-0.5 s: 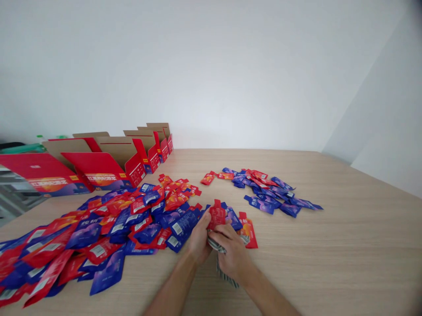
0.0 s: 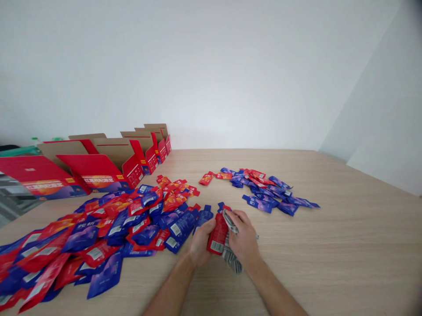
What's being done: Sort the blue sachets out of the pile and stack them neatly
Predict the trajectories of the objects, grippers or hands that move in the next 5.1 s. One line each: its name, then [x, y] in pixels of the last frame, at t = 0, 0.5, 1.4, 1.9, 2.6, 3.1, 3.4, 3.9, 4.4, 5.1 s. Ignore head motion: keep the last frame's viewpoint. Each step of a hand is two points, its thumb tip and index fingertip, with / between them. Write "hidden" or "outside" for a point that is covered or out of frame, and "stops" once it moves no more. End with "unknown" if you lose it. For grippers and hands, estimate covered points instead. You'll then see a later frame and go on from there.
gray striped cloth: [229, 255] [226, 279] [238, 261] [231, 275] [227, 262] [227, 263] [227, 264] [224, 259] [225, 263] [225, 275]
red sachet: [218, 233] [200, 211] [193, 227] stops
blue sachet: [228, 216] [228, 216] [226, 217] [216, 213] [222, 215] [225, 217] [217, 217] [216, 222] [218, 219] [219, 221]
left hand: [217, 219]/[223, 219] [207, 212]/[206, 204] [219, 215]/[219, 211] [216, 215]/[216, 211] [216, 220]/[218, 210] [220, 223]/[221, 214] [214, 218]/[213, 210] [220, 220]/[218, 213] [213, 216]/[216, 216] [213, 217]/[216, 215]
right hand: [234, 229]/[223, 214] [223, 249]/[207, 238] [231, 226]/[226, 222] [221, 239]/[212, 234] [228, 233]/[217, 222] [230, 235]/[218, 219] [229, 234]/[218, 223] [226, 231]/[220, 220] [228, 238]/[214, 224] [225, 245]/[209, 232]

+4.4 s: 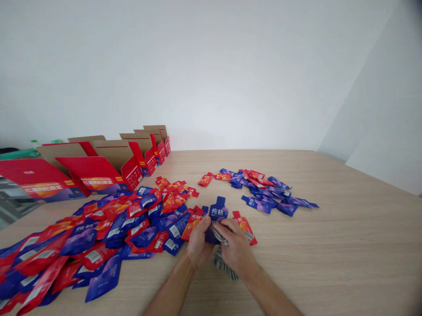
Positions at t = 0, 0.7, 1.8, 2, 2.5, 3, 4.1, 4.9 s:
gray striped cloth: [223, 264] [223, 276] [240, 266] [235, 262] [230, 269] [226, 269] [225, 269] [224, 273]
blue sachet: [216, 220] [217, 222] [192, 215] stops
red sachet: [245, 228] [245, 228] [229, 222] [225, 219] [213, 225] [212, 226] [210, 225] [216, 225]
left hand: [211, 217]/[214, 217] [211, 218]/[215, 216] [227, 230]/[230, 225] [221, 223]/[223, 220] [212, 215]/[213, 216] [208, 214]/[216, 216] [207, 216]/[208, 214] [212, 216]/[218, 214]
right hand: [226, 239]/[212, 225] [223, 246]/[208, 233] [235, 230]/[226, 225] [232, 226]/[225, 221] [222, 227]/[217, 223] [222, 242]/[209, 240] [225, 239]/[212, 232] [222, 242]/[207, 232]

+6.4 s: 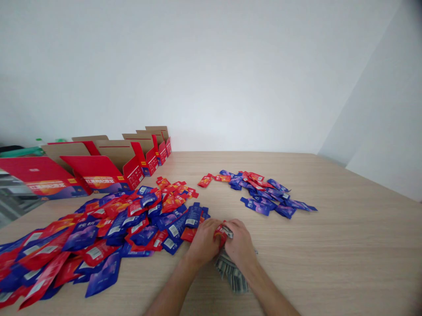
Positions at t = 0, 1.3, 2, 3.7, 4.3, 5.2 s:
gray striped cloth: [231, 271] [260, 284] stops
red sachet: [222, 233] [197, 228] stops
small heap of red and blue sachets: [264, 193] [264, 193] [260, 188] [267, 222] [257, 213] [269, 219]
blue sachet: hidden [227, 173] [227, 173] [227, 173] [241, 172] hidden
left hand: [217, 235]/[225, 224] [235, 232]/[233, 218] [227, 181]/[220, 175] [245, 208]/[240, 204] [240, 193]/[233, 187] [238, 193]/[240, 194]
right hand: [230, 237]/[220, 227] [250, 246]/[250, 246] [242, 182]/[245, 176] [250, 201]/[251, 201] [237, 179]/[239, 173] [247, 194]/[248, 200]

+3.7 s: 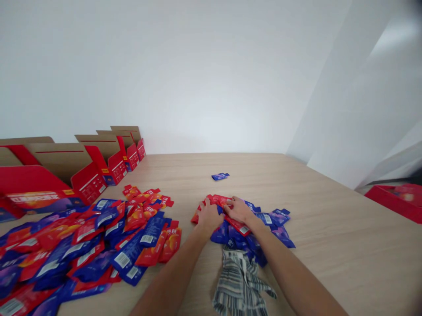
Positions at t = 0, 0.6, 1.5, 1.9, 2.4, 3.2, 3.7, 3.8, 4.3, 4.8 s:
gray striped cloth: [239, 284] [239, 284] [239, 284] [239, 284] [239, 284] [240, 289] [240, 264] [233, 250] [206, 239] [211, 262]
small heap of red and blue sachets: [241, 226] [232, 217] [243, 223] [243, 228] [237, 227] [238, 232] stops
blue sachet: [220, 233] [219, 227] [219, 227] [221, 230] [226, 239] [217, 239] [206, 238] [205, 240] [193, 246] [193, 248]
left hand: [222, 213]/[217, 209] [217, 197]/[210, 190] [215, 198]/[217, 198] [228, 226]/[216, 210] [232, 224]/[225, 211] [219, 237]/[209, 228] [209, 233]/[208, 226] [205, 234]/[206, 223] [192, 231]/[197, 221] [188, 231]/[191, 220]
right hand: [226, 205]/[228, 205] [215, 182]/[217, 176] [223, 198]/[225, 203] [256, 211]/[258, 207] [239, 218]/[241, 211] [224, 282]/[230, 264] [227, 258]/[223, 256] [223, 242]/[218, 240] [197, 247]/[191, 230] [203, 245]/[191, 241]

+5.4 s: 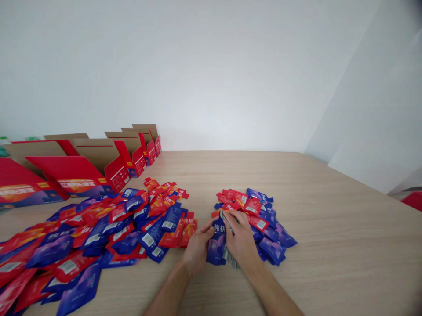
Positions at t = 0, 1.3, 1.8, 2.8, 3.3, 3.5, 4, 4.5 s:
gray striped cloth: [231, 258] [223, 268] [224, 267] [226, 275] [229, 271] [230, 270] [219, 270] [224, 268]
blue sachet: [218, 242] [212, 237] [213, 242] [204, 224] [188, 222] stops
red sachet: hidden hidden hidden [215, 229] [215, 229] [217, 228] [207, 221] [211, 231]
left hand: [216, 227]/[218, 216] [207, 220]/[210, 211] [211, 225]/[214, 214] [202, 228]/[195, 207] [206, 226]/[210, 217] [215, 234]/[216, 217] [206, 218]/[210, 214] [210, 223]/[214, 214]
right hand: [227, 223]/[219, 213] [220, 237]/[208, 232] [222, 233]/[210, 225] [219, 242]/[207, 239] [228, 237]/[218, 233] [228, 236]/[219, 231] [215, 238]/[205, 232] [219, 235]/[207, 228]

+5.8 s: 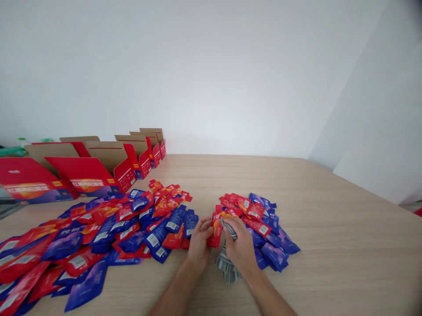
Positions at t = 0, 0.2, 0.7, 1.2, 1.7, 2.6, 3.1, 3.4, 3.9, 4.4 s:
gray striped cloth: [226, 263] [222, 267] [227, 269] [232, 276] [230, 260] [231, 277] [233, 277] [234, 275] [235, 271] [223, 271]
red sachet: [216, 228] [214, 238] [216, 236] [216, 237] [217, 237] [215, 228] [192, 211] stops
red sachet: [230, 215] [230, 215] [230, 215] [230, 215] [230, 215] [230, 215] [230, 215] [230, 215] [224, 220] [217, 221]
left hand: [215, 227]/[212, 218] [214, 224]/[220, 223] [215, 224]/[221, 222] [215, 224]/[219, 221] [214, 226]/[220, 217] [214, 228]/[216, 213] [201, 224]/[206, 212] unknown
right hand: [227, 227]/[223, 221] [221, 233]/[216, 225] [224, 235]/[214, 226] [225, 236]/[214, 231] [230, 226]/[224, 219] [223, 243]/[212, 240] [228, 240]/[218, 237] [231, 238]/[222, 234] [233, 231]/[225, 227] [220, 240]/[209, 233]

